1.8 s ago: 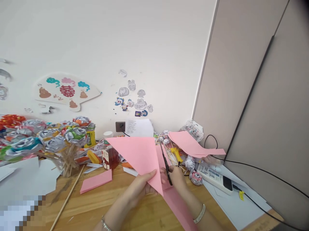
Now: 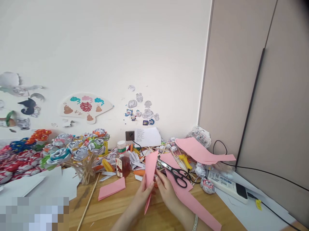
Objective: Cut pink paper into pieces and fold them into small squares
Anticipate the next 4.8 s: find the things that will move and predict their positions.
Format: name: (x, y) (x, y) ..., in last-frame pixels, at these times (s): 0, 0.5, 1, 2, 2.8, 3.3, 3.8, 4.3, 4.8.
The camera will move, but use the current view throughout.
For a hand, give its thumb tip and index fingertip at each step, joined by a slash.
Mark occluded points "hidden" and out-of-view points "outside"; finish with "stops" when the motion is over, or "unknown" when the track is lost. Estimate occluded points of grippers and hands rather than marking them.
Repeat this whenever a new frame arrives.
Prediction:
pink creased paper sheet: (150, 175) (157, 173) (149, 166) (152, 196) (153, 219) (158, 210) (149, 199) (148, 199) (150, 199)
left hand: (153, 181)/(149, 171) (154, 183)/(152, 172) (141, 175)/(141, 173) (139, 186)/(144, 183) unknown

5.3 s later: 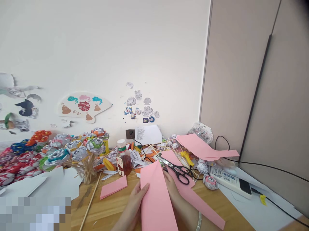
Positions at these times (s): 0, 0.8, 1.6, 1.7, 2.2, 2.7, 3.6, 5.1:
pink creased paper sheet: (156, 199) (156, 204) (157, 203) (157, 203) (155, 204) (154, 207) (159, 205) (154, 175)
left hand: (149, 183)/(152, 176) (152, 183)/(152, 173) (153, 183)/(150, 173) (153, 183)/(151, 173) (150, 181)/(152, 178) (146, 181)/(149, 184) (151, 185)/(151, 193) (152, 185)/(149, 191)

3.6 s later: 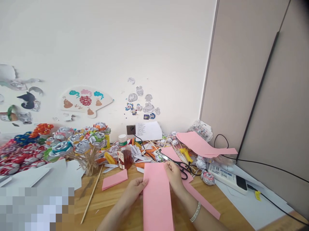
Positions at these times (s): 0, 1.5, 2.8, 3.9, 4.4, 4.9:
pink creased paper sheet: (157, 198) (154, 170) (151, 160) (139, 181) (136, 189) (142, 165)
left hand: (150, 178)/(150, 186) (151, 179)/(148, 185) (146, 178)/(142, 184) (130, 168)/(126, 181) (118, 164)/(117, 174) (129, 164)/(126, 162)

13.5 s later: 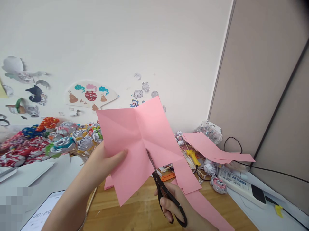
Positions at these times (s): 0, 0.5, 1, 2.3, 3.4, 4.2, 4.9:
pink creased paper sheet: (139, 144) (139, 144) (143, 146) (142, 146) hidden (146, 150) (149, 153)
right hand: (160, 198)/(155, 196) (160, 201)/(156, 195) (163, 197)/(156, 194) (160, 197)/(157, 195) (162, 193)/(159, 194) (161, 192)/(159, 194) (164, 190)/(161, 194)

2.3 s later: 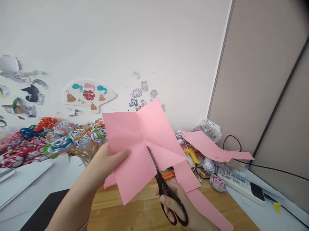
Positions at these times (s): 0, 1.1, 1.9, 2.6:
pink creased paper sheet: (142, 145) hidden (147, 149) (150, 152)
right hand: (161, 196)/(158, 194) (163, 192)/(159, 193) (161, 191)/(159, 192) (164, 188)/(161, 193)

